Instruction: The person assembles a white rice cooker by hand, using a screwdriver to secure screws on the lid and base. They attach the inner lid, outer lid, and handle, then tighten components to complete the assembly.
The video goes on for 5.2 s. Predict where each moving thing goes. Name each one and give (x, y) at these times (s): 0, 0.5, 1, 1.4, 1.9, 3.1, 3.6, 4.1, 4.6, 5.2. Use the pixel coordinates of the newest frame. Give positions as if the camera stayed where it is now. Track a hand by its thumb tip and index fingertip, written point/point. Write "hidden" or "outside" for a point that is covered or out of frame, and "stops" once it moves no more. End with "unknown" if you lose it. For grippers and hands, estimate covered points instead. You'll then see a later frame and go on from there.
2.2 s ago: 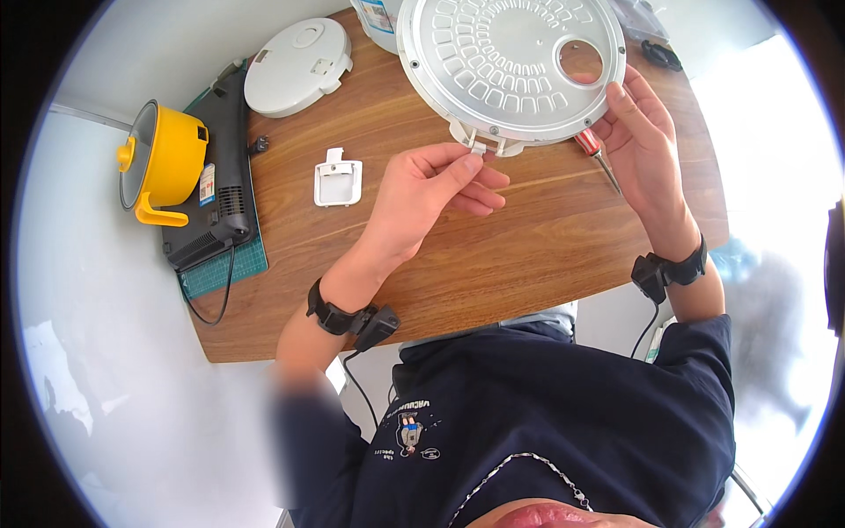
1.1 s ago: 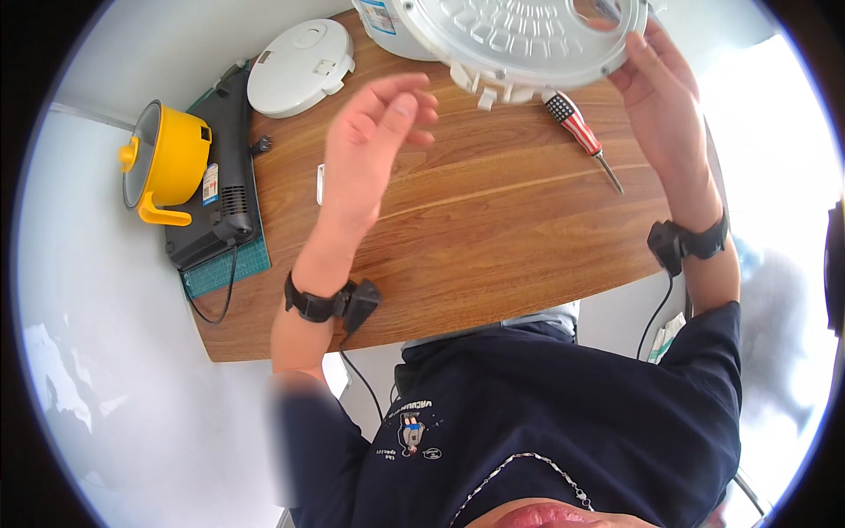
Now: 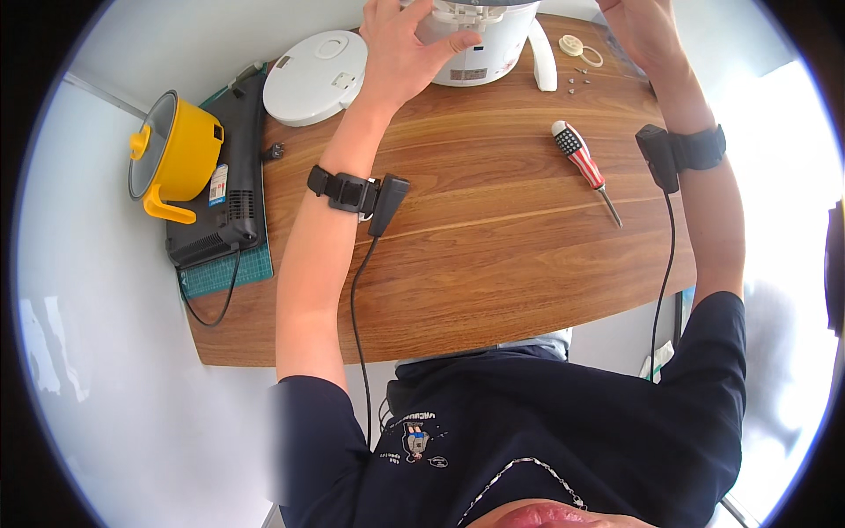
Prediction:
left hand: (466, 45)/outside (478, 30)/(458, 5) (478, 22)/outside (469, 23)/(463, 7) (470, 14)/outside (466, 25)/(475, 2) (458, 23)/outside (458, 20)/outside (456, 21)/(453, 1) (471, 22)/outside

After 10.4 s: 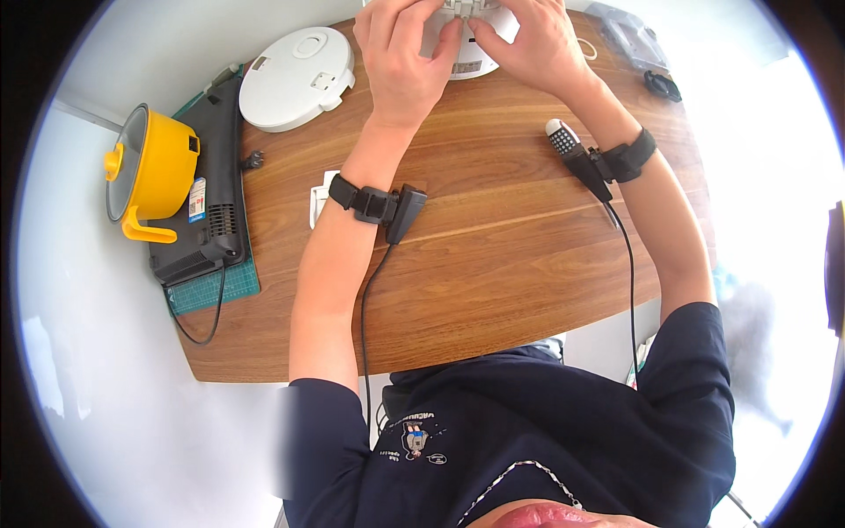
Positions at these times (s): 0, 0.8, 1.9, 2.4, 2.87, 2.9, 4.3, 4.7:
round silver inner lid with white rim: (465, 5) (466, 7) outside outside stops
small white plastic hinge cover: hidden hidden hidden (336, 201) (353, 177) (361, 169) (456, 39) (458, 31)
left hand: (449, 23)/outside (451, 27)/outside (420, 60)/(436, 16) (321, 180)/(311, 151) (340, 175)/(332, 162) (346, 169)/(338, 156) (427, 40)/(419, 29) (431, 37)/outside
right hand: (483, 21)/outside (473, 14)/outside (509, 34)/outside (500, 115)/(468, 70) (430, 181)/(411, 142) (429, 176)/(410, 134) (485, 41)/(497, 30) (482, 38)/(497, 26)

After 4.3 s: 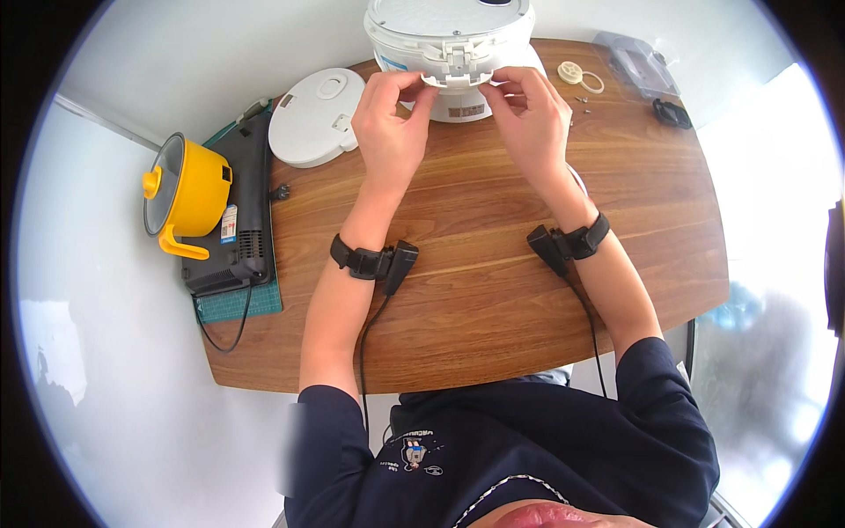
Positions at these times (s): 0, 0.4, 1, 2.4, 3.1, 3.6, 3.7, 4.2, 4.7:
small white plastic hinge cover: (457, 86) (458, 79) (465, 72) (465, 75) (463, 69) stops
left hand: (431, 88)/(422, 78) (434, 85)/(411, 41) (461, 77)/(452, 30) (458, 75)/(459, 30) (455, 77)/(453, 30) (453, 71)/(450, 26) (453, 71)/(449, 26) (461, 69)/(460, 16) (515, 97)/(519, 77)
right hand: (484, 86)/(495, 74) (482, 83)/(497, 70) (479, 83)/(495, 68) (483, 83)/(492, 78) (591, 90)/(590, 84) (580, 96)/(583, 91) (579, 98)/(581, 94) (656, 51)/(645, 51) (533, 88)/(532, 81)

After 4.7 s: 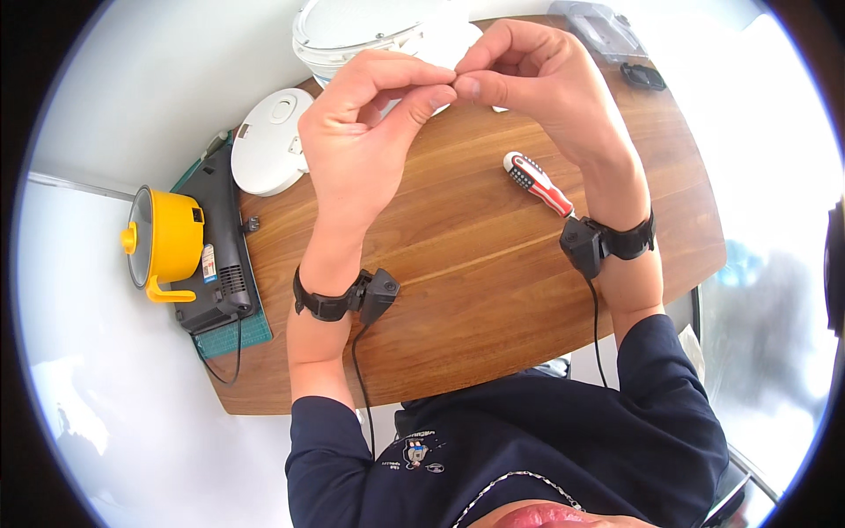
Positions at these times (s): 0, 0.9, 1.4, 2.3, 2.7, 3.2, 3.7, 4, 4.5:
small white plastic hinge cover: (394, 70) (394, 70) (394, 70) (394, 70) (394, 70) (394, 70) (399, 71) (425, 71) (431, 67)
stars-and-stripes screwdriver: (548, 193) (516, 102) (590, 52) (509, 107) (486, 144) (499, 129) (526, 131) (541, 128) (535, 123)
small metal screw: (454, 79) (302, 55) (315, 77) (358, 73) (383, 74) (405, 31) (441, 53) (455, 58) (445, 58)
white rice cooker body: (376, 59) (376, 59) (376, 59) (376, 59) (376, 59) (376, 59) (396, 74) (394, 78) (385, 73)
left hand: (444, 95)/(441, 73) (284, 69)/(279, 51) (291, 86)/(286, 70) (345, 72)/(345, 63) (368, 72)/(373, 55) (362, 70)/(342, 36) (379, 73)/(375, 37) (412, 74)/(408, 37) (417, 77)/(426, 34)
right hand: (462, 80)/(460, 73) (534, 103)/(537, 42) (732, 144)/(772, 78) (553, 135)/(566, 100) (533, 155)/(495, 147) (548, 158)/(505, 140) (560, 156)/(539, 138) (573, 151)/(555, 133) (564, 142)/(548, 126)

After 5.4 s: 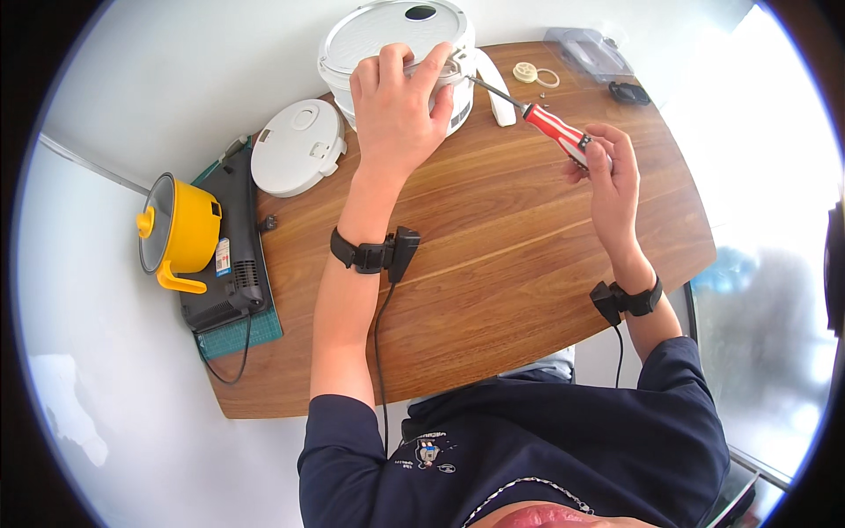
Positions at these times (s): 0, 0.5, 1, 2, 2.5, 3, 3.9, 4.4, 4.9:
stars-and-stripes screwdriver: (545, 123) (550, 121) (549, 116) (542, 113) (546, 115) (538, 113) (535, 114) (531, 112) (528, 112)
left hand: (443, 87)/(451, 52) (444, 87)/(454, 51) (442, 87)/(453, 53) (444, 84)/(455, 48) (444, 82)/(453, 49) (442, 81)/(450, 50) (438, 82)/(441, 41) stops
right hand: (579, 144)/(583, 127) (595, 131)/(589, 122) (595, 128)/(588, 123) (590, 132)/(579, 122) (586, 128)/(579, 117) (572, 138)/(564, 135) (561, 115)/(537, 124) (549, 124)/(535, 105) (546, 115)/(532, 120)

